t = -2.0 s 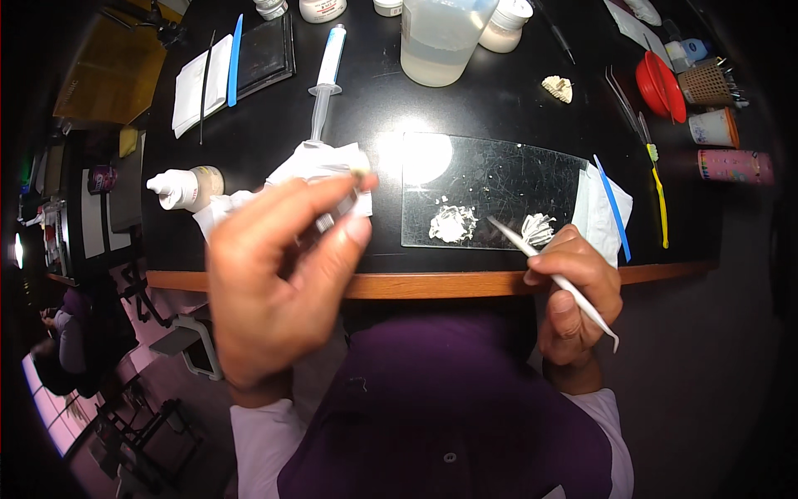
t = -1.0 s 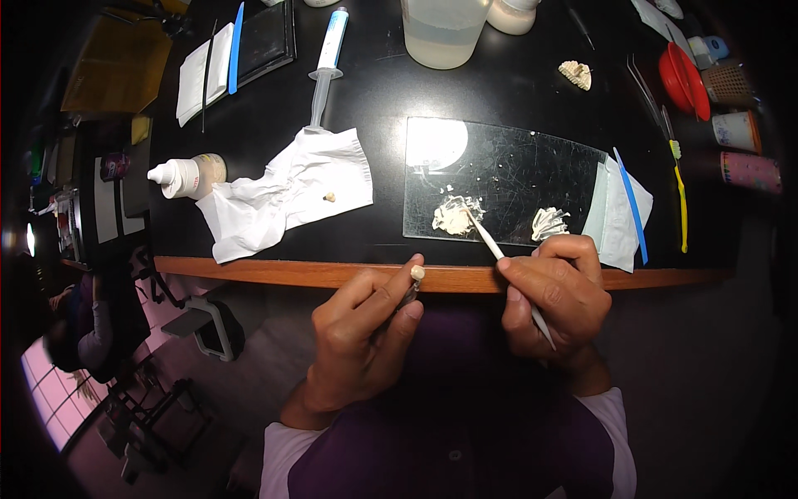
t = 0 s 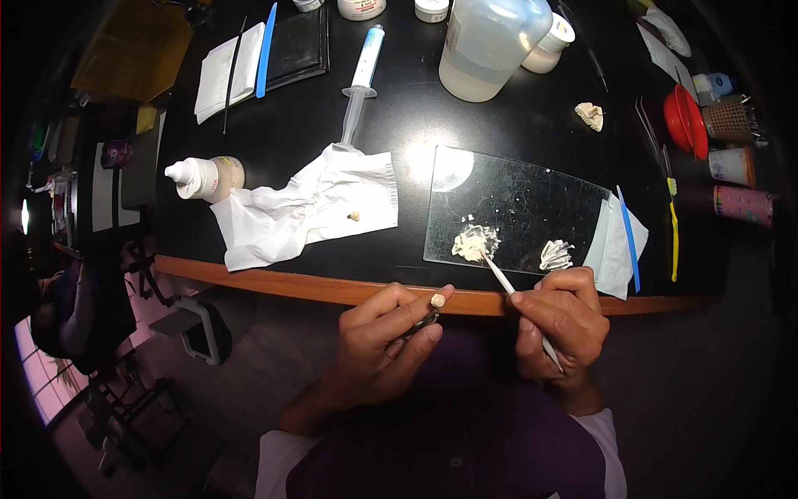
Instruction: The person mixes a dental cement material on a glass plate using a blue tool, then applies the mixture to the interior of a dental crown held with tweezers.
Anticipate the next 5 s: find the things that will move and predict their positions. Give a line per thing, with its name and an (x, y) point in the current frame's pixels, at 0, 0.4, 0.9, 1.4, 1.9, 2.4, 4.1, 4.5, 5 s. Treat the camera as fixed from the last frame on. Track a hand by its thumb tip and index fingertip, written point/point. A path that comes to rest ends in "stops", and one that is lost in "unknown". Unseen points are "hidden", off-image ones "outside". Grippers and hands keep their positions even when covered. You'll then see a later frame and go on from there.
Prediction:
white double-ended dental applicator: (521, 306) (520, 306) (520, 304) (516, 304) (521, 303) (525, 302) (506, 326) stops
metal tweezers: (416, 327) (413, 328) (413, 327) (411, 324) (418, 294) (439, 290) stops
cream-coated dental crown: (438, 301) (436, 298) (435, 298) (432, 289) (439, 264) (459, 268) stops
left hand: (433, 329)/(439, 295) (436, 326)/(448, 282) (432, 326)/(442, 288) (433, 322)/(444, 281) (416, 303)/(420, 261) (421, 304)/(427, 275) stops
right hand: (521, 316)/(512, 295) (521, 316)/(511, 296) (521, 317)/(510, 297) (520, 314)/(511, 292) (523, 313)/(515, 290) (525, 316)/(515, 293) (504, 336)/(495, 332) stops

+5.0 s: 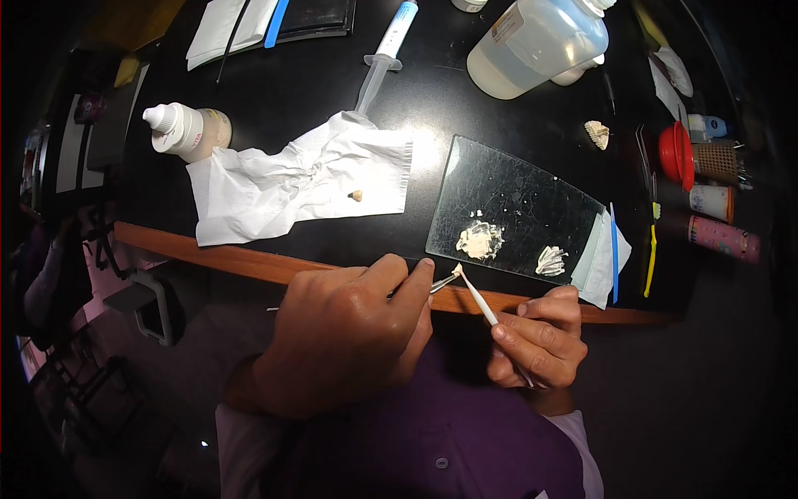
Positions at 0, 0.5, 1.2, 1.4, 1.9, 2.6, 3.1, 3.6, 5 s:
white double-ended dental applicator: (496, 326) (501, 328) (512, 317) (514, 307) (500, 334) (490, 338) (490, 338) (488, 336) (504, 308)
metal tweezers: (435, 287) (436, 287) (426, 290) (419, 303) (413, 307) (413, 308) (414, 307) (413, 306) (411, 324)
cream-coated dental crown: (458, 269) (460, 269) (451, 271) (444, 283) (430, 287) (432, 289) (433, 288) (432, 288) (428, 299)
left hand: (414, 300)/(428, 267) (414, 300)/(429, 267) (408, 302)/(426, 268) (410, 310)/(428, 272) (411, 311)/(424, 276) (408, 313)/(422, 280) (407, 313)/(423, 279) (407, 313)/(423, 279) (413, 323)/(435, 293)
right hand: (490, 335)/(488, 330) (491, 334)/(488, 332) (502, 326)/(502, 313) (508, 318)/(509, 298) (499, 341)/(497, 338) (486, 341)/(483, 342) (485, 340)/(482, 341) (485, 339)/(482, 338) (502, 321)/(501, 302)

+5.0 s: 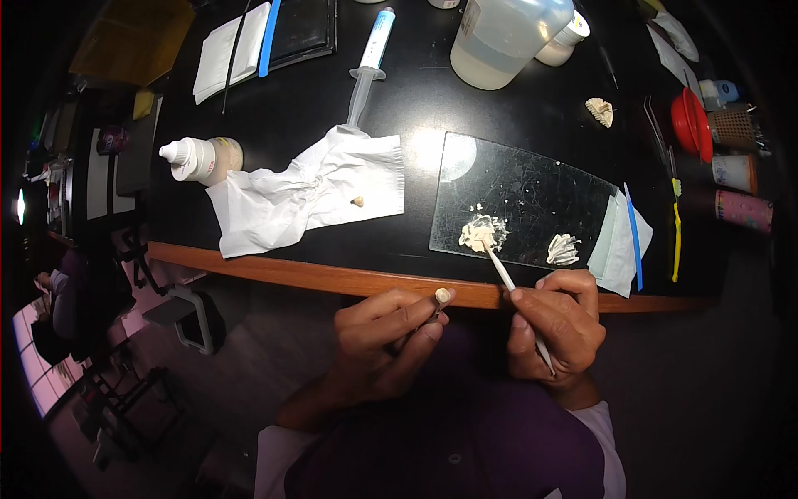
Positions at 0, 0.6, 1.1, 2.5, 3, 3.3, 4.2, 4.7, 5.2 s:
white double-ended dental applicator: (519, 302) (508, 338) (509, 340) (514, 339) (516, 332) (525, 315) (507, 322) (510, 322) (527, 295)
metal tweezers: (426, 321) (433, 317) (433, 319) (434, 318) (431, 318) (435, 296) (438, 291) (438, 291) (414, 295)
cream-coated dental crown: (443, 296) (451, 290) (452, 292) (452, 297) (448, 295) (455, 269) (459, 266) (460, 265) (443, 265)
left hand: (429, 320)/(448, 290) (429, 320)/(448, 290) (432, 322)/(449, 292) (441, 322)/(452, 285) (439, 320)/(449, 285) (430, 306)/(441, 277) (433, 304)/(439, 275) (424, 302)/(435, 276) (416, 300)/(422, 283)
right hand: (518, 316)/(513, 296) (510, 341)/(500, 342) (511, 340)/(499, 349) (510, 341)/(506, 341) (513, 340)/(510, 334) (522, 327)/(519, 314) (508, 326)/(501, 322) (507, 332)/(502, 326) (523, 304)/(519, 282)

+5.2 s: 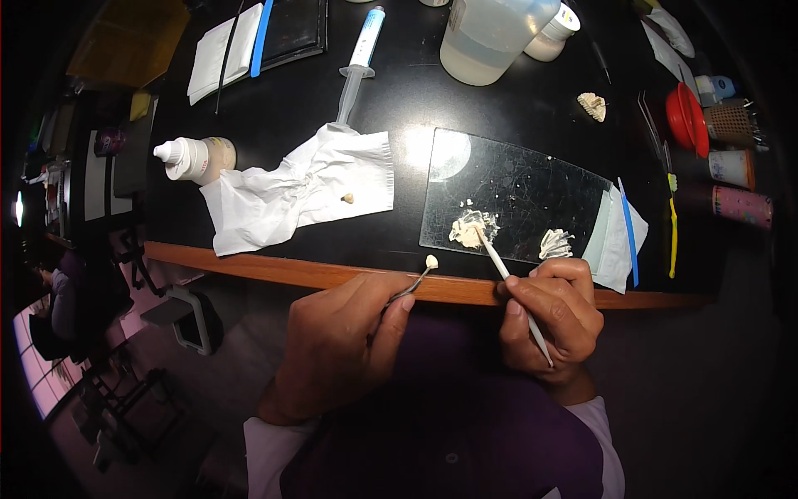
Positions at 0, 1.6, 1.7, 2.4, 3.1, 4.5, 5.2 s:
white double-ended dental applicator: (516, 291) (471, 341) (471, 342) stops
metal tweezers: (404, 292) (380, 325) stops
cream-coated dental crown: (431, 262) (388, 310) stops
left hand: (406, 297)/(411, 280) (394, 327)/(391, 300) stops
right hand: (513, 299)/(508, 278) (480, 339)/(470, 346) (478, 339)/(467, 347) (465, 337)/(452, 348) stops

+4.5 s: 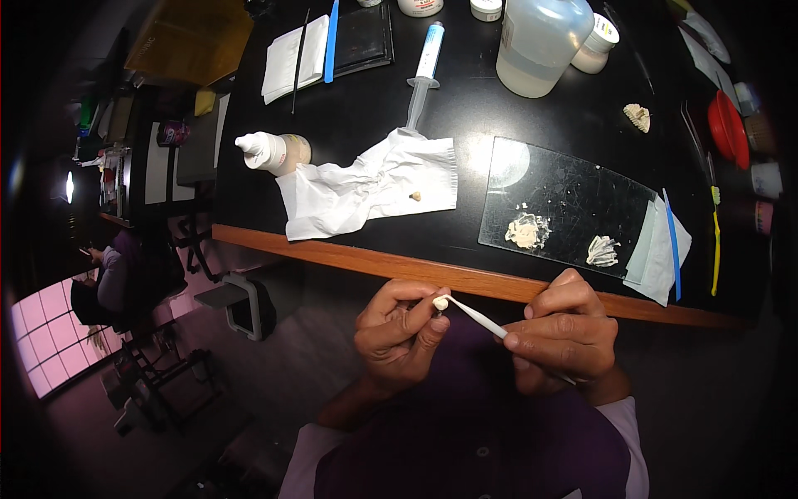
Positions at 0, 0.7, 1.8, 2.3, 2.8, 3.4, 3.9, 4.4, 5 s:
white double-ended dental applicator: (510, 338) (513, 340) (564, 301) (538, 323) (531, 322) (528, 319) (532, 323) stops
metal tweezers: (435, 316) (436, 316) (453, 275) (438, 287) (439, 287) (441, 286) stops
cream-coated dental crown: (440, 302) (439, 303) (485, 263) (465, 266) (467, 266) (469, 265) stops
left hand: (447, 318)/(447, 299) (446, 317)/(447, 298) (457, 282)/(465, 247) (455, 292)/(454, 260) (456, 292)/(452, 264) (456, 294)/(452, 263) (458, 292)/(459, 263) (458, 294)/(455, 265) (460, 296)/(455, 270)
right hand: (510, 335)/(499, 342) (514, 337)/(504, 342) (564, 311)/(558, 294) (540, 335)/(534, 327) (530, 335)/(521, 326) (527, 333)/(520, 325) (532, 331)/(523, 331) (528, 332)/(523, 331) (536, 330)/(527, 330)

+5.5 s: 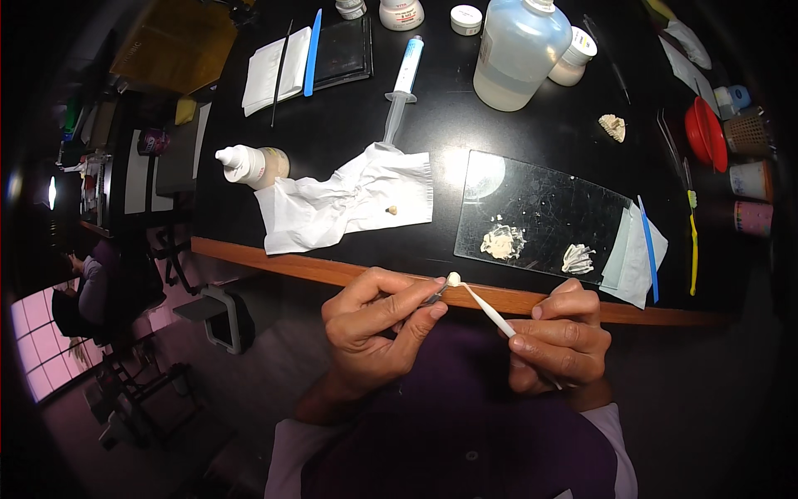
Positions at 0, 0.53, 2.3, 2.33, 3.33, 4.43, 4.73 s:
white double-ended dental applicator: (512, 334) (511, 335) (516, 328) (516, 328) (519, 334) (537, 331) (542, 328)
cream-coated dental crown: (454, 278) (456, 280) (461, 277) (461, 277) (462, 279) (450, 282) (431, 267)
right hand: (507, 344)/(502, 343) (510, 343)/(501, 345) (514, 337)/(507, 331) (515, 337)/(508, 331) (518, 339)/(505, 341) (536, 339)/(530, 342) (541, 342)/(538, 337)

